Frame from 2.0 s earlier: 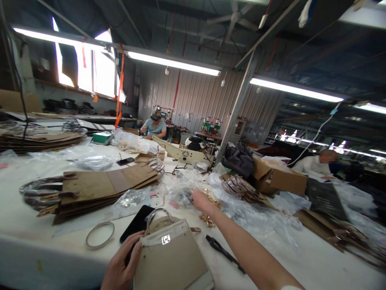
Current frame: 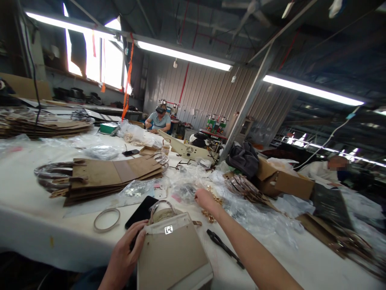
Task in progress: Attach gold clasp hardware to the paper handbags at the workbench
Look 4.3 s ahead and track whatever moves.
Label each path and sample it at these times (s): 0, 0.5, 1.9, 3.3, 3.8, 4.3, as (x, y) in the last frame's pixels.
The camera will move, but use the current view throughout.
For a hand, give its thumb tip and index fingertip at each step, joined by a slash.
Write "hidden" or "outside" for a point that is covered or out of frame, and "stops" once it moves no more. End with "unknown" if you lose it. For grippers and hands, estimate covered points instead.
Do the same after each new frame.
beige handbag panel: (172, 251) (173, 252) (171, 256) (164, 267) (161, 274) (161, 273)
small metal clasp plate: hidden hidden (198, 193) (146, 238) stops
right hand: (198, 200)/(196, 200) (197, 199)/(197, 200) (197, 193)/(195, 197) (148, 244)/(144, 240) stops

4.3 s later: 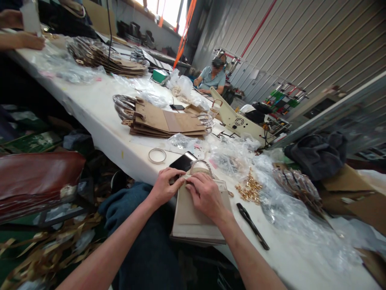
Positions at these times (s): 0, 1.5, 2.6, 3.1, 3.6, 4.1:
beige handbag panel: (197, 211) (203, 208) (207, 205) (206, 206) stops
small metal clasp plate: hidden (221, 195) (243, 184) (224, 186) (224, 189) (229, 188)
left hand: (184, 179)/(187, 175) (184, 179)/(187, 176) (216, 194)/(219, 179) (219, 196)/(219, 180) stops
right hand: (190, 185)/(186, 182) (220, 194)/(216, 192) (246, 188)/(242, 182) (226, 192)/(222, 187) (227, 191)/(222, 189) (232, 186)/(226, 186)

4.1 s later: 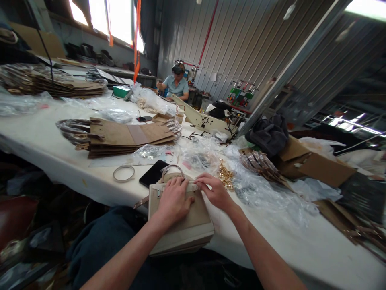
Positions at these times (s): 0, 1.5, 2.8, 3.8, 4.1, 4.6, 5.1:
long black hand tool: hidden (230, 211) (228, 191) (201, 179) stops
left hand: (192, 198)/(190, 182) (192, 198)/(191, 182) (189, 186)/(188, 182) stops
right hand: (199, 184)/(194, 185) (217, 206)/(223, 206) (227, 172)/(230, 189) (203, 163)/(203, 179) stops

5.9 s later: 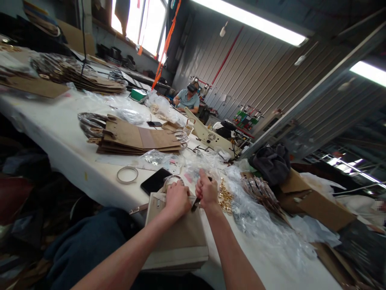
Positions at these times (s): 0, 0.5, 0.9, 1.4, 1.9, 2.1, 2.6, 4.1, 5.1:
beige handbag panel: (176, 228) (176, 225) (176, 227) (174, 226) (176, 225) (176, 225) (177, 226) (176, 226) (168, 232)
long black hand tool: (201, 194) (206, 192) (205, 199) (202, 186) (203, 192) (203, 194) (205, 196) (205, 197) (172, 191)
left hand: (187, 198)/(188, 197) (188, 200)/(188, 197) (187, 198)/(189, 197) (187, 199)/(189, 197) (186, 200)/(189, 197) (186, 200)/(188, 197) (187, 200)/(188, 198) (155, 190)/(152, 187) (157, 194)/(159, 195)
right hand: (201, 168)/(204, 185) (208, 166)/(210, 183) (206, 181)/(204, 198) (206, 161)/(207, 179) unknown

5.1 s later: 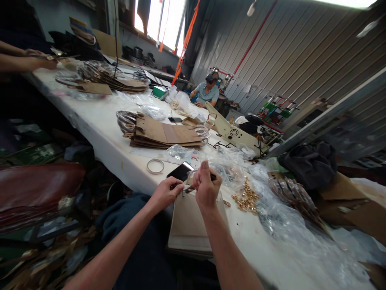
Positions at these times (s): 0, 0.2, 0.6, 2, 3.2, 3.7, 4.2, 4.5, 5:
long black hand tool: (201, 184) (197, 185) (193, 182) (193, 186) (194, 180) (186, 178) (187, 186) (186, 187) (190, 187)
left hand: (183, 185)/(184, 186) (183, 186)/(184, 186) (182, 188)/(183, 186) (180, 192)/(183, 188) stops
right hand: (205, 163)/(200, 183) (202, 167)/(198, 186) (197, 163)/(195, 181) (198, 160)/(198, 180) (197, 153)/(199, 174) (188, 152)/(189, 169) (192, 163)/(191, 183) (194, 162)/(192, 183) (194, 167)/(191, 186)

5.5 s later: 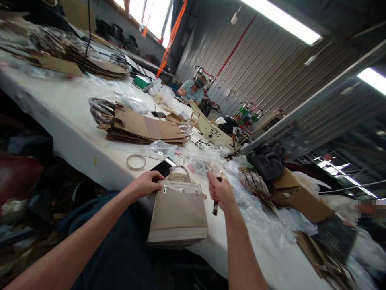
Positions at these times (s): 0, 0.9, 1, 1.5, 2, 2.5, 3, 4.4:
long black hand tool: (217, 196) (232, 227) stops
right hand: (208, 172)/(214, 187) (217, 203)/(218, 206) (215, 200)/(214, 203) (201, 196)/(201, 193) stops

